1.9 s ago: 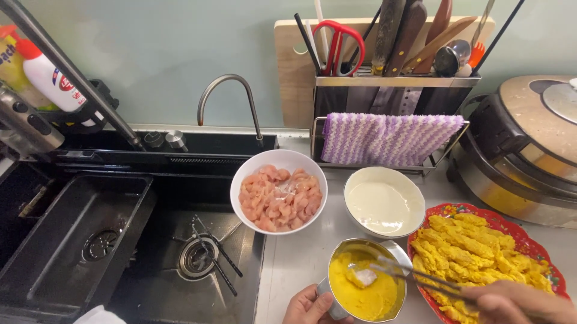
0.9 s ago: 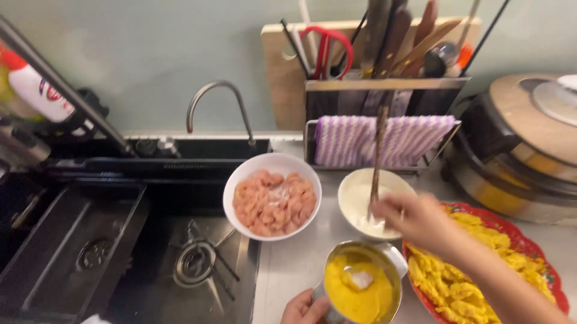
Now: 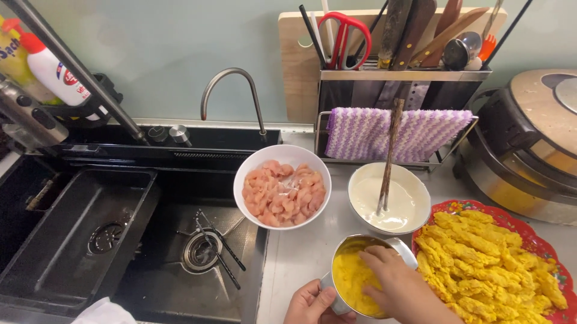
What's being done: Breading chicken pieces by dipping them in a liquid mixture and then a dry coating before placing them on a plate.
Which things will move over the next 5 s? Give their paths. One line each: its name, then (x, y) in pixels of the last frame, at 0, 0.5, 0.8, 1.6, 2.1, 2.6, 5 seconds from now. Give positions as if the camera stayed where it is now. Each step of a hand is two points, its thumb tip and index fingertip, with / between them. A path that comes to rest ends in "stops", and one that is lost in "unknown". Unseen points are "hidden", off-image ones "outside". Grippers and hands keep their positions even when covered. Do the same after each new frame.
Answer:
battered chicken strip: hidden hidden hidden (359, 281) (355, 281) (360, 276) (526, 237)
right hand: (366, 290)/(361, 254) (360, 296)/(353, 257) (359, 298)/(354, 265) (356, 296)/(346, 278) (358, 291)/(345, 268) (364, 281)/(351, 260) (533, 238)/(528, 229)

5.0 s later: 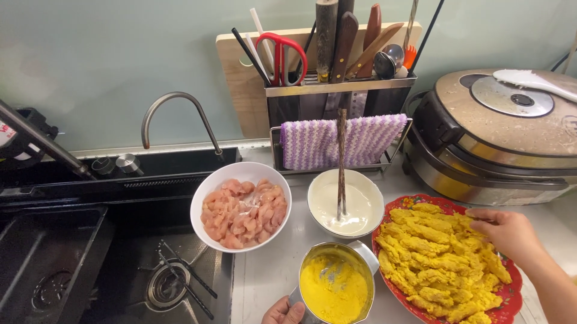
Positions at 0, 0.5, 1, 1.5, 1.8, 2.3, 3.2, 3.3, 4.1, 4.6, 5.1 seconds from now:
pair of dark wooden chopsticks: (342, 163) (342, 163) (342, 163) (342, 163) (376, 181) (424, 183) (335, 261) (335, 262) (357, 233) (406, 225) (353, 251)
white bowl of raw chicken: (241, 207) (241, 207) (241, 207) (242, 208) (241, 210) (260, 206) (280, 210) (281, 210) (272, 200) (265, 199) (272, 194)
battered chicken strip: (467, 222) (452, 225) hidden hidden hidden hidden hidden hidden hidden hidden hidden
clump of raw chicken pieces: hidden hidden hidden hidden hidden (287, 205) (305, 210) (306, 210) (311, 188) (311, 206) (318, 201)
left hand: (303, 301)/(308, 304) (304, 300)/(311, 298) (237, 279)/(245, 275) (220, 244)/(227, 222) (220, 246)/(228, 222) (225, 233)/(227, 213) (243, 231)/(242, 219) (244, 231)/(242, 220) (241, 216)/(230, 206) (235, 213)/(221, 205) (248, 205)/(231, 199)
right hand: (472, 223)/(468, 215) (456, 224)/(448, 218) (332, 300)/(339, 298) (329, 153)/(346, 166) (359, 160)/(364, 187) (424, 173)/(415, 174) (362, 293)/(361, 288) (350, 288)/(349, 287) (354, 250)/(361, 247) (402, 220)/(398, 219) (366, 275)/(372, 270)

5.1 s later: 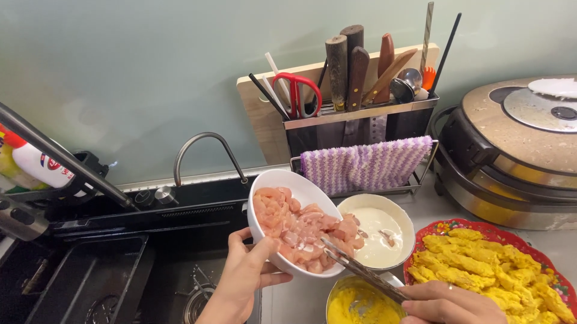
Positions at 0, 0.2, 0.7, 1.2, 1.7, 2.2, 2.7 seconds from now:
pair of dark wooden chopsticks: (383, 285) (379, 281) (392, 264) (419, 259) (405, 261) (428, 256) (415, 247)
white bowl of raw chicken: (298, 224) (303, 225) (307, 220) (310, 220) (311, 221) (300, 228) (267, 241)
clump of raw chicken pieces: (343, 234) (347, 234) (344, 222) (347, 227) (355, 220) (368, 230) (368, 230)
left hand: (275, 241)/(259, 232) (281, 242)/(263, 232) (286, 236)/(265, 225) (289, 236)/(267, 223) (290, 235)/(264, 226) (269, 249)/(258, 240) (241, 277)/(245, 259)
right hand: (398, 314)/(404, 309) (382, 313)/(391, 300) (398, 298)/(402, 284) (403, 268)/(405, 259) (396, 279)/(399, 271) (408, 259)/(410, 260) (403, 250)/(407, 249)

